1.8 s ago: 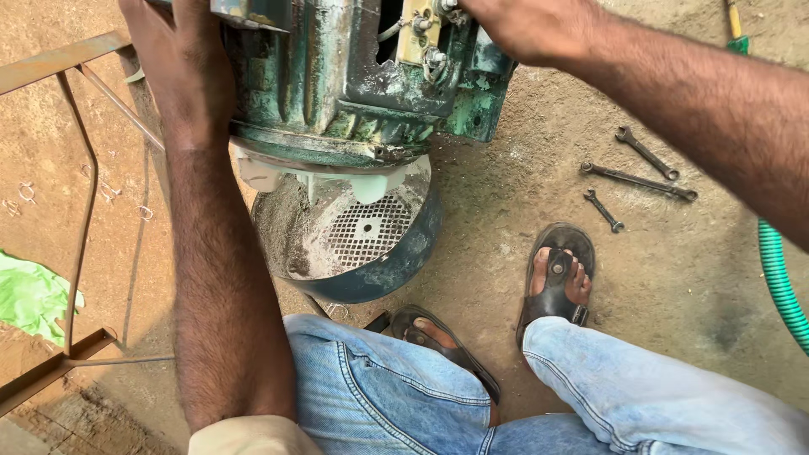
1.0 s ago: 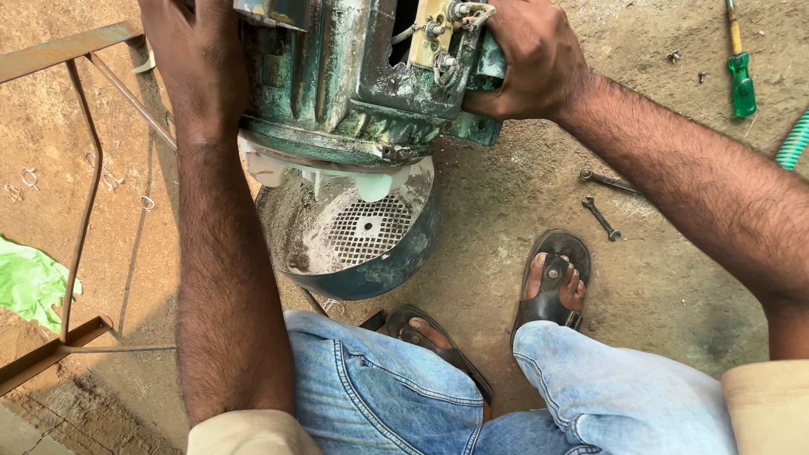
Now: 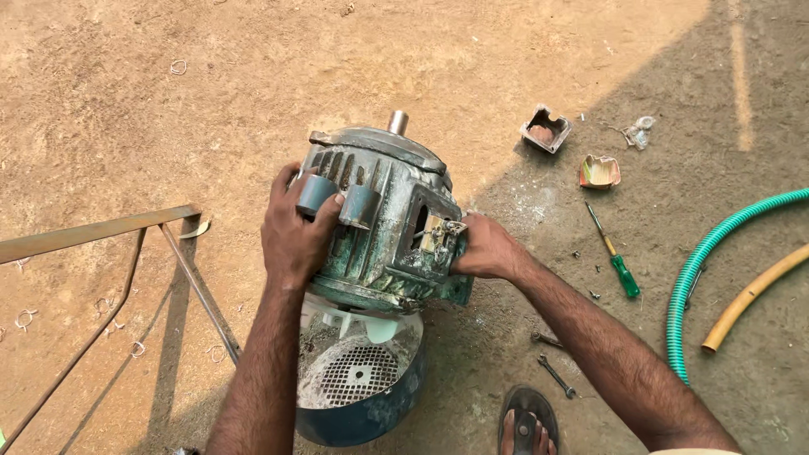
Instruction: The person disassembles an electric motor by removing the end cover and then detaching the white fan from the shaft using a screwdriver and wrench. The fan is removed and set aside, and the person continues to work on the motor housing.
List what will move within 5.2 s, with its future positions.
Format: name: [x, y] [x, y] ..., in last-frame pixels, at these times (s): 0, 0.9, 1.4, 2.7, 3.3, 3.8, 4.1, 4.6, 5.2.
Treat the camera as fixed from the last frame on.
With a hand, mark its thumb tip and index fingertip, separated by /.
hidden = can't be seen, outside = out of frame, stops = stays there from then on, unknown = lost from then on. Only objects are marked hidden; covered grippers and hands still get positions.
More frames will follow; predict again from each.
green electric motor: [377, 221] [383, 216] [382, 209] stops
blue metal fan cover: [359, 377] [359, 377] [359, 377] [359, 377] [367, 362] [361, 358] [361, 358] [366, 353] [355, 327]
white plastic fan: [351, 322] [361, 320] [358, 314] [358, 307] [361, 306] [361, 304] [361, 304] [362, 306] hidden
left hand: [339, 197]/[308, 178] [344, 187]/[323, 167] [332, 188]/[318, 169] [234, 283]/[239, 280] [321, 410]/[310, 385] [282, 305]/[272, 310] [268, 307]/[260, 313] [290, 326]/[317, 349] [258, 288]/[273, 304]
right hand: [464, 261]/[469, 248] [473, 253]/[472, 235] [468, 270]/[468, 220] [466, 242]/[482, 232] [461, 243]/[484, 232] [465, 244]/[486, 234] [461, 244]/[484, 234] [464, 247]/[490, 236] [461, 251]/[482, 238]

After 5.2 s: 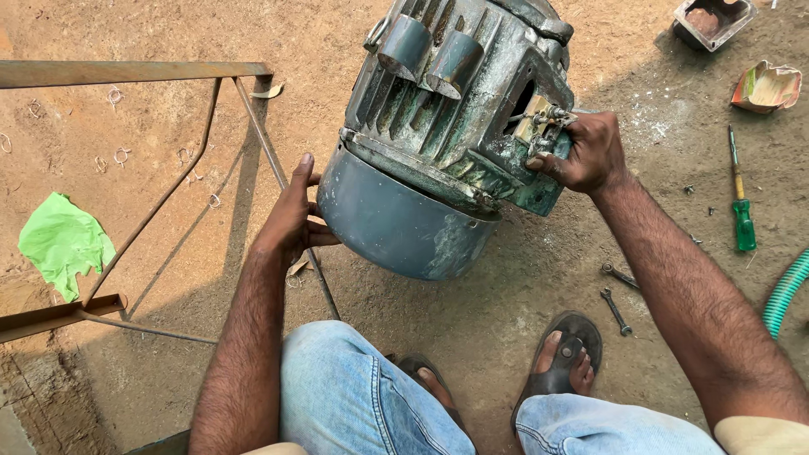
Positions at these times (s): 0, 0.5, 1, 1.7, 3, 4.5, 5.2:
green electric motor: [458, 96] [462, 101] [468, 94] [474, 97] [459, 107] [421, 111] [413, 121]
blue metal fan cover: [402, 221] [402, 222] [403, 209] [430, 214] [511, 221] [524, 232] [499, 246]
small steel wrench: [616, 312] [616, 312] [616, 312] [616, 312] hidden [589, 269] [496, 249]
left hand: [304, 158]/[316, 179] [346, 164]/[306, 162] [338, 152]/[319, 153] [430, 98]/[364, 55] [382, 118]/[344, 90] [377, 114]/[359, 91] [356, 131]/[349, 126]
right hand: [536, 163]/[563, 153] [537, 163]/[560, 154] [549, 159]/[569, 152] [553, 161]/[575, 152] [542, 175]/[561, 136] [559, 281]/[556, 273] [465, 270]/[465, 248]

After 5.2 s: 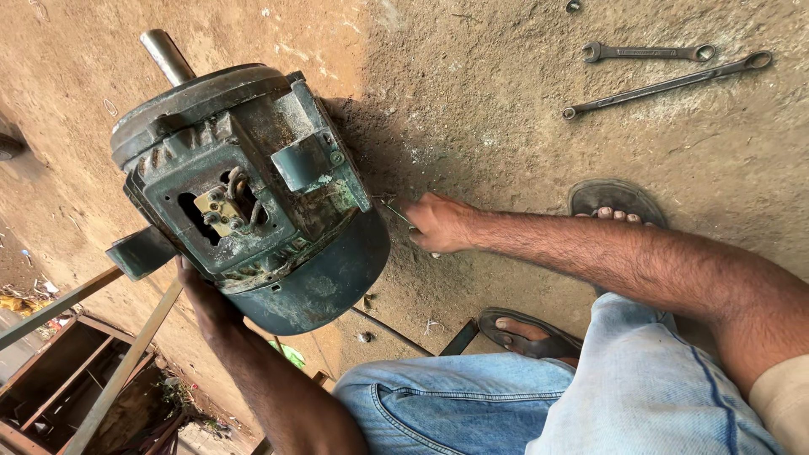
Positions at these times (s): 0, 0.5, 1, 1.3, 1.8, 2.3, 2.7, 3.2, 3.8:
green electric motor: [234, 177] [232, 182] [228, 195] [219, 182] [224, 165] [225, 167] [226, 161] [233, 159] [229, 153]
blue metal fan cover: [316, 283] [314, 285] [305, 303] [288, 304] [273, 294] [285, 302] [307, 296] [321, 292] [382, 276]
white plastic fan: hidden hidden hidden hidden hidden [270, 280] [284, 269] stops
small steel wrench: [398, 212] [391, 211] [420, 199] [458, 196] [458, 167] stops
left hand: [185, 254]/[197, 238] [186, 253]/[198, 238] [175, 265]/[175, 243] [163, 263]/[134, 235] [165, 242]/[135, 227] [164, 238]/[144, 227] [157, 234]/[130, 227] [167, 223]/[152, 212] [164, 218]/[132, 205]
right hand: [418, 230]/[405, 208] [407, 228]/[394, 203] [450, 209]/[441, 190] [483, 197]/[475, 174] [374, 275]/[343, 204] [384, 281]/[338, 226] [404, 270]/[353, 230] [398, 266]/[347, 239] [474, 259]/[430, 237]

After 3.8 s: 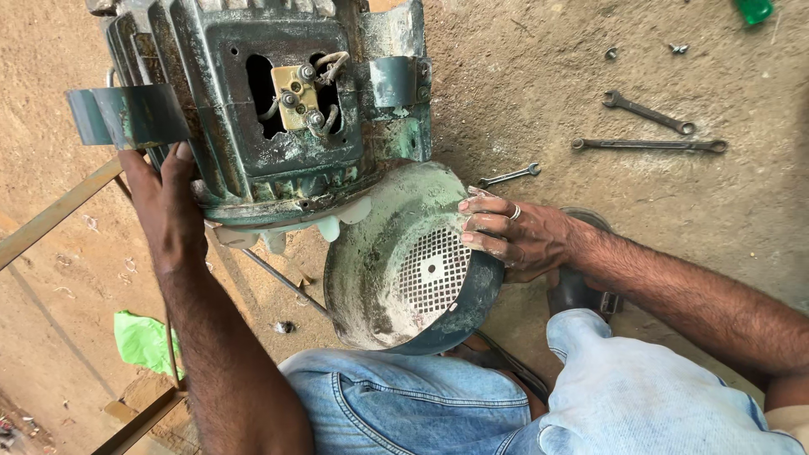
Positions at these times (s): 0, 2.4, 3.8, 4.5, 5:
green electric motor: [265, 99] [339, 30] [338, 53] stops
blue metal fan cover: [415, 263] outside stops
white plastic fan: [293, 231] [356, 159] [367, 145] [356, 132] [360, 135]
green-handled screwdriver: [751, 8] [751, 8] [751, 8] [751, 8] outside
right hand: [490, 267]/[468, 235] outside [450, 176]/[415, 152] outside outside

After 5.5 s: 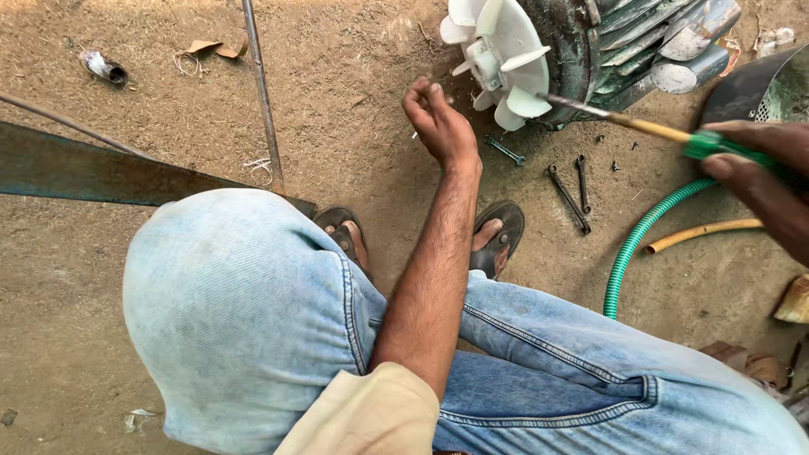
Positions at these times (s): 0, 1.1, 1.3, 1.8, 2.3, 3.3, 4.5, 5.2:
green-handled screwdriver: hidden [565, 91] [566, 87] [550, 82] [556, 88] [545, 82] [540, 54] [539, 54]
left hand: [430, 79]/[426, 73] [478, 85]/[478, 75] [480, 85]/[480, 74] [477, 80]/[486, 81] [484, 79]/[486, 76] [481, 75]/[480, 65] [483, 73]/[481, 56] [483, 73]/[479, 56]

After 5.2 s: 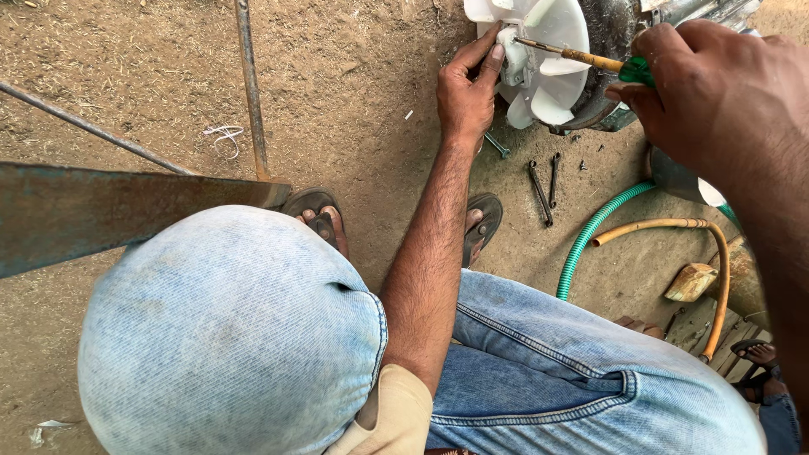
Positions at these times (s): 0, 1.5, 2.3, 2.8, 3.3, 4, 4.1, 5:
green-handled screwdriver: [612, 64] [614, 49] [716, 58] [662, 72] [661, 61] [657, 63] [651, 72] [714, 73]
left hand: [500, 51]/[498, 28] [518, 55]/[496, 24] [527, 65]/[499, 27] [528, 72]/[499, 22] [526, 73]/[499, 18] [528, 69]/[501, 16] [528, 68]/[498, 20] [490, 71]/[482, 37]
right hand: [623, 94]/[659, 65] [639, 79]/[670, 18] [725, 84]/[745, 77] [664, 96]/[691, 85] [659, 90]/[680, 75] [656, 94]/[677, 72] [655, 101]/[686, 80] [715, 107]/[743, 93]

